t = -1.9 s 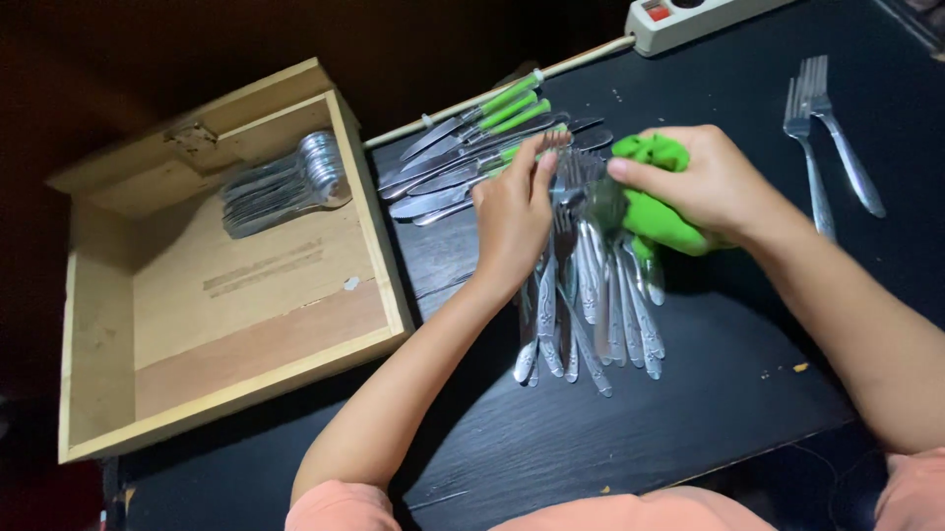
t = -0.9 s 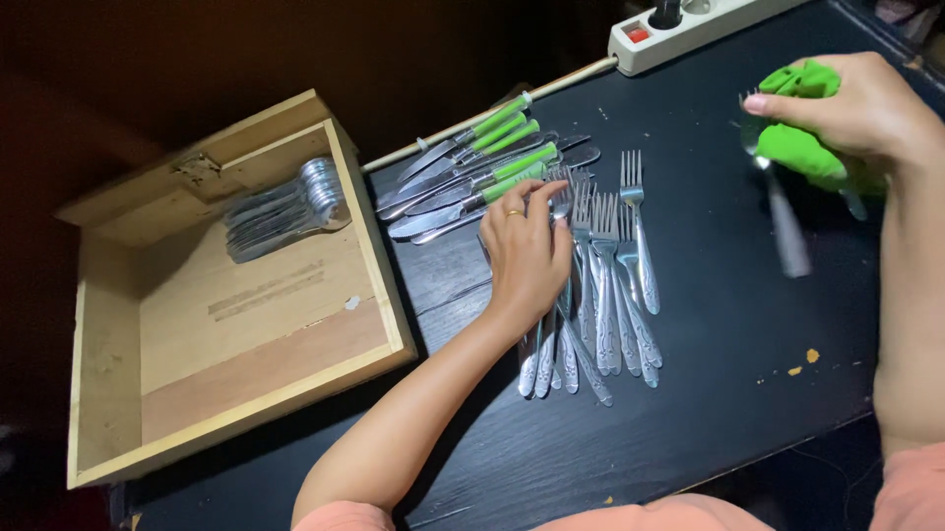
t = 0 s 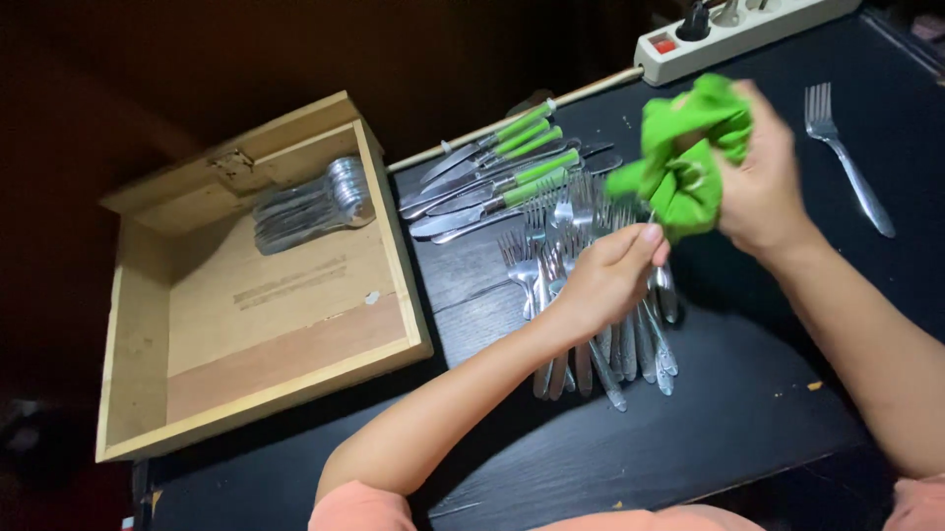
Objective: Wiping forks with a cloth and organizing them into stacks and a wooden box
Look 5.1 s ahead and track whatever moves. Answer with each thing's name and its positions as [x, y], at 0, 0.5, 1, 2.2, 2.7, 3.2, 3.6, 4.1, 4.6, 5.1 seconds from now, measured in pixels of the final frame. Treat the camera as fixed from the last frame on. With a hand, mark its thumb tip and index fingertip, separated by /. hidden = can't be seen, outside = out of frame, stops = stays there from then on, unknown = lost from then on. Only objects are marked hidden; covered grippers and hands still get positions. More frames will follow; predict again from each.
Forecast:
green cloth: [687, 159] [784, 110] [694, 182] [907, 169] [877, 186] [679, 222] [709, 155] [667, 173] [653, 170] [694, 120]
steel fork: [654, 218] [632, 196] [704, 145] [590, 262] hidden hidden hidden hidden hidden hidden
steel fork: [846, 162] [846, 162] [846, 162] [846, 162] [848, 162] [661, 161] [678, 187] [688, 172] [633, 213] [661, 202]
left hand: [654, 229]/[656, 266] [628, 212]/[640, 248] [628, 193]/[608, 147] [567, 182]/[565, 172] [568, 199]/[558, 166] [632, 230]/[622, 225] [621, 226]/[640, 256] [638, 227]/[644, 259] [614, 225]/[625, 245] [639, 224]/[642, 259]
right hand: [675, 140]/[687, 106] [806, 62]/[766, 58] [675, 152]/[663, 133] [853, 132]/[890, 127] [832, 159]/[865, 158] [645, 187]/[651, 169] [764, 89]/[673, 112] [668, 143]/[678, 108] [716, 151]/[651, 130] [676, 138]/[677, 144]

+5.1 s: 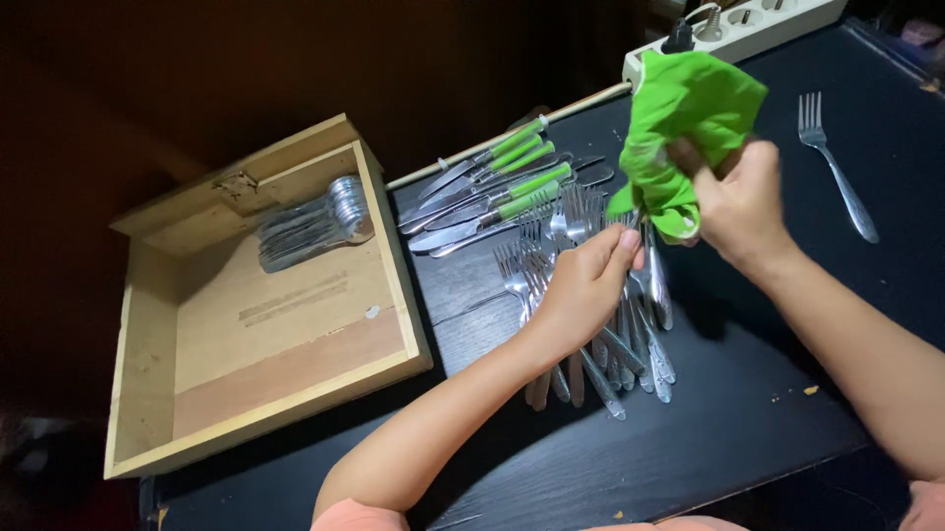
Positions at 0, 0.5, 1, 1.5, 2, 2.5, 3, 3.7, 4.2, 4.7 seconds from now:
green cloth: [682, 136] [811, 66] [670, 216] [667, 307] [827, 188] [819, 191] [728, 167] [669, 183] [709, 148] [643, 231]
steel fork: [641, 218] [614, 189] [703, 163] [607, 207] [568, 275] hidden hidden hidden hidden hidden
steel fork: [834, 170] [834, 170] [834, 170] [834, 170] [783, 154] [754, 146] [625, 194] [654, 219] [651, 219] [652, 178]
left hand: [629, 238]/[634, 272] [599, 225]/[615, 259] [639, 231]/[643, 245] [561, 167]/[582, 168] [534, 169]/[550, 168] [587, 212]/[570, 181] [628, 235]/[646, 255] [635, 251]/[643, 281] [640, 237]/[641, 274] [621, 248]/[613, 279]
right hand: [665, 153]/[666, 159] [799, 69]/[785, 61] [695, 123]/[679, 169] [611, 242]/[627, 281] [750, 146]/[785, 129] [747, 156]/[770, 170] [778, 81]/[726, 112] [666, 169]/[665, 132] [697, 135]/[731, 84] [628, 202]/[609, 181]

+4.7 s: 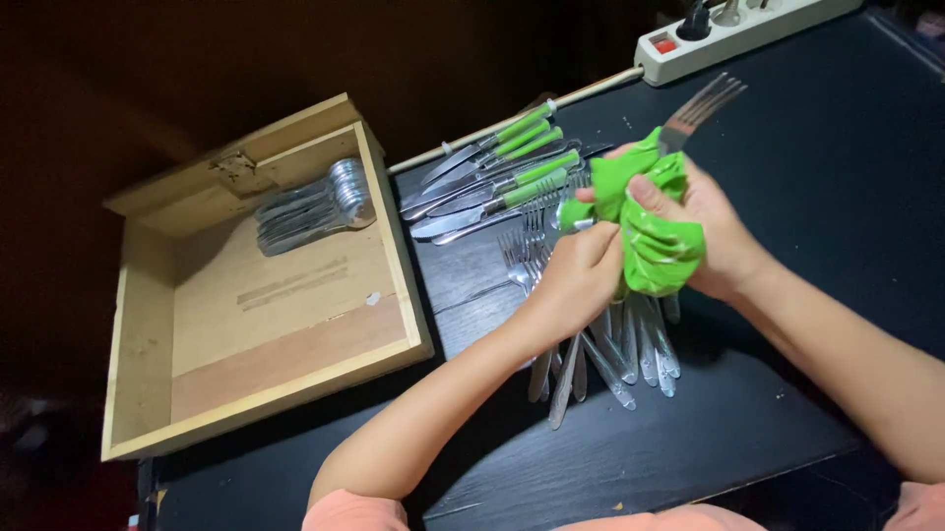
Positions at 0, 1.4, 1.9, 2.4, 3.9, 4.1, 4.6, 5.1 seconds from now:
steel fork: [657, 159] [131, 260] [250, 287] [320, 268] [312, 249] stops
steel fork: [570, 361] [570, 361] [570, 361] [570, 361] [570, 361] [570, 361] [584, 341] [344, 220]
left hand: [624, 232]/[616, 265] [115, 218]/[189, 203] [320, 255]/[257, 180] [288, 285]/[288, 285] [271, 241]/[268, 242] [298, 254]/[294, 255] [347, 290]/[348, 295] [327, 289]/[375, 292]

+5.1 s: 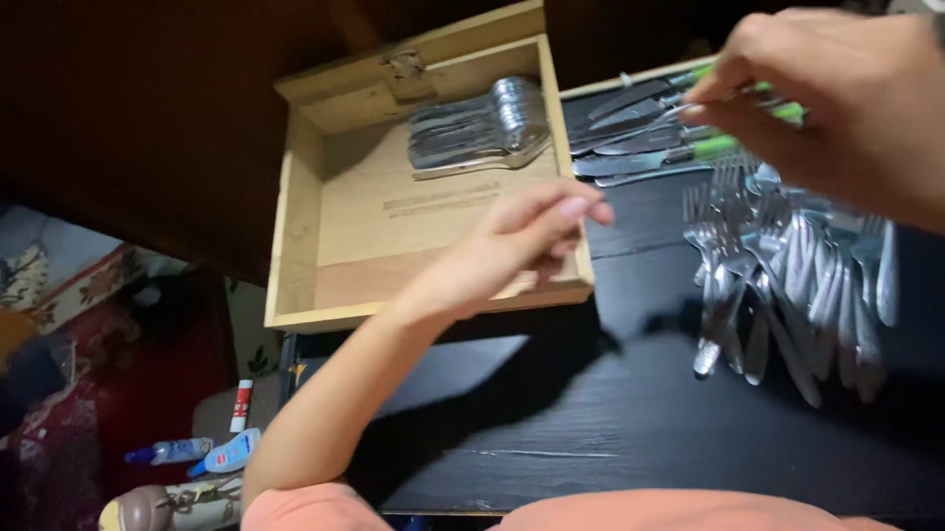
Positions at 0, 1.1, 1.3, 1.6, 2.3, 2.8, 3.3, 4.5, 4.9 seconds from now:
steel fork: [672, 125] [479, 154] [480, 152] [479, 152] [498, 160] [498, 160] hidden hidden hidden
steel fork: [723, 313] [723, 313] [723, 313] [723, 313] [723, 313] [725, 317] [508, 164] [461, 162] [479, 158]
left hand: [576, 204]/[609, 218] [453, 166]/[445, 152] [453, 163]/[446, 154] [453, 173]/[447, 161] [537, 255]/[531, 204] [541, 257]/[533, 209] [464, 167]/[487, 149] [416, 182]/[414, 165] [417, 184]/[418, 171]
right hand: [685, 121]/[704, 108] [529, 133]/[528, 131] [531, 127]/[529, 129] [532, 145]/[544, 125] [770, 284]/[728, 255] [733, 300]/[714, 297] [549, 182]/[541, 172] [503, 158]/[506, 135] [561, 98]/[583, 89]

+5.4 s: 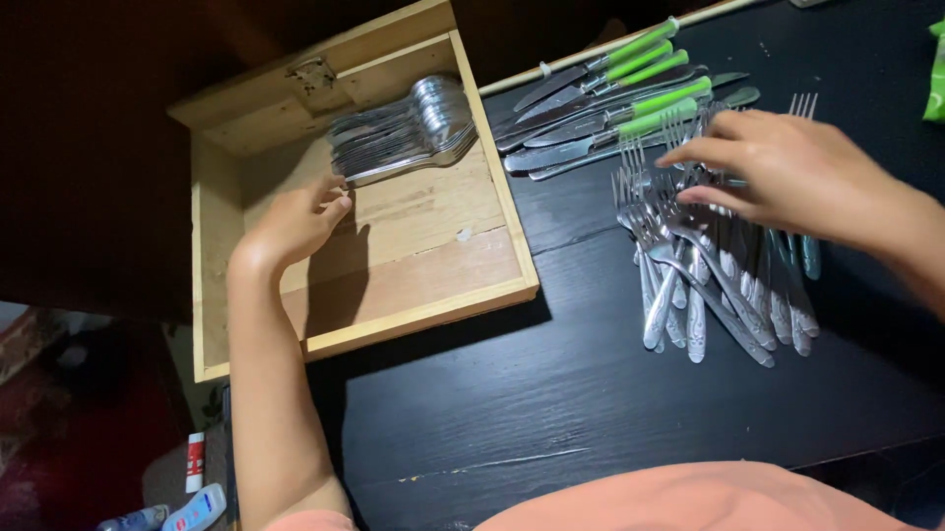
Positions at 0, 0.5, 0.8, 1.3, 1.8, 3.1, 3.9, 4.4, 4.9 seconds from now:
steel fork: hidden [707, 189] [453, 84] [398, 171] [399, 174] [372, 187] hidden hidden hidden
steel fork: hidden [611, 307] [611, 307] [611, 307] [611, 307] [544, 182] [441, 192] [388, 185] [397, 173]
left hand: [347, 199]/[348, 189] [354, 167]/[362, 148] [417, 165]/[463, 156] [369, 182]/[372, 175] [341, 192]/[342, 180] [477, 225]/[534, 228] [431, 214]/[445, 200] [317, 212]/[326, 196] [335, 214]/[343, 179]
right hand: [684, 204]/[663, 162] [675, 120]/[664, 126] outside/[488, 36] [425, 181]/[425, 174] [461, 156]/[459, 158] [587, 156]/[603, 144] [480, 176]/[475, 176] [443, 169]/[455, 183] [450, 144]/[449, 152]

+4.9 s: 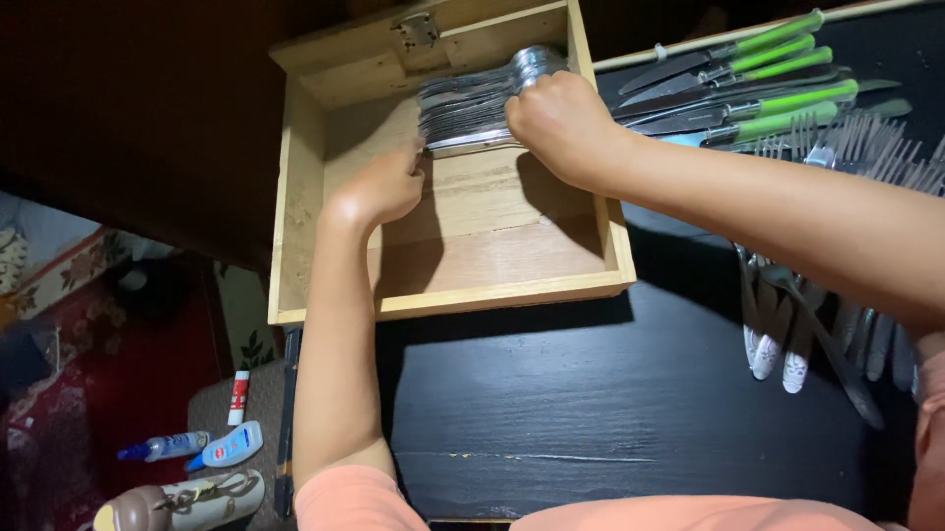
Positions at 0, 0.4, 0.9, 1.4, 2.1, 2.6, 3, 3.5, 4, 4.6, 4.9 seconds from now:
steel fork: [824, 339] [824, 339] [825, 323] [526, 154] [483, 164] [493, 153] hidden hidden hidden hidden hidden
steel fork: hidden hidden hidden hidden hidden hidden hidden [814, 258] [540, 133] [469, 158] [472, 155]
left hand: [413, 176]/[423, 142] [415, 172]/[416, 164] [502, 145]/[531, 118] [487, 167]/[486, 201] [424, 161]/[417, 134] [432, 168]/[425, 138] [525, 146]/[551, 116] [612, 191]/[636, 165] [509, 174]/[525, 182] [437, 158]/[446, 150] [435, 149]/[445, 149]
right hand: [539, 120]/[537, 128] [656, 163]/[693, 163] [793, 185]/[779, 208] [562, 118]/[524, 112] [556, 147]/[549, 146] [532, 135]/[551, 109] [823, 187]/[815, 169] [863, 181]/[858, 176] [561, 115]/[568, 62] [509, 168]/[522, 168] [525, 137]/[520, 144]

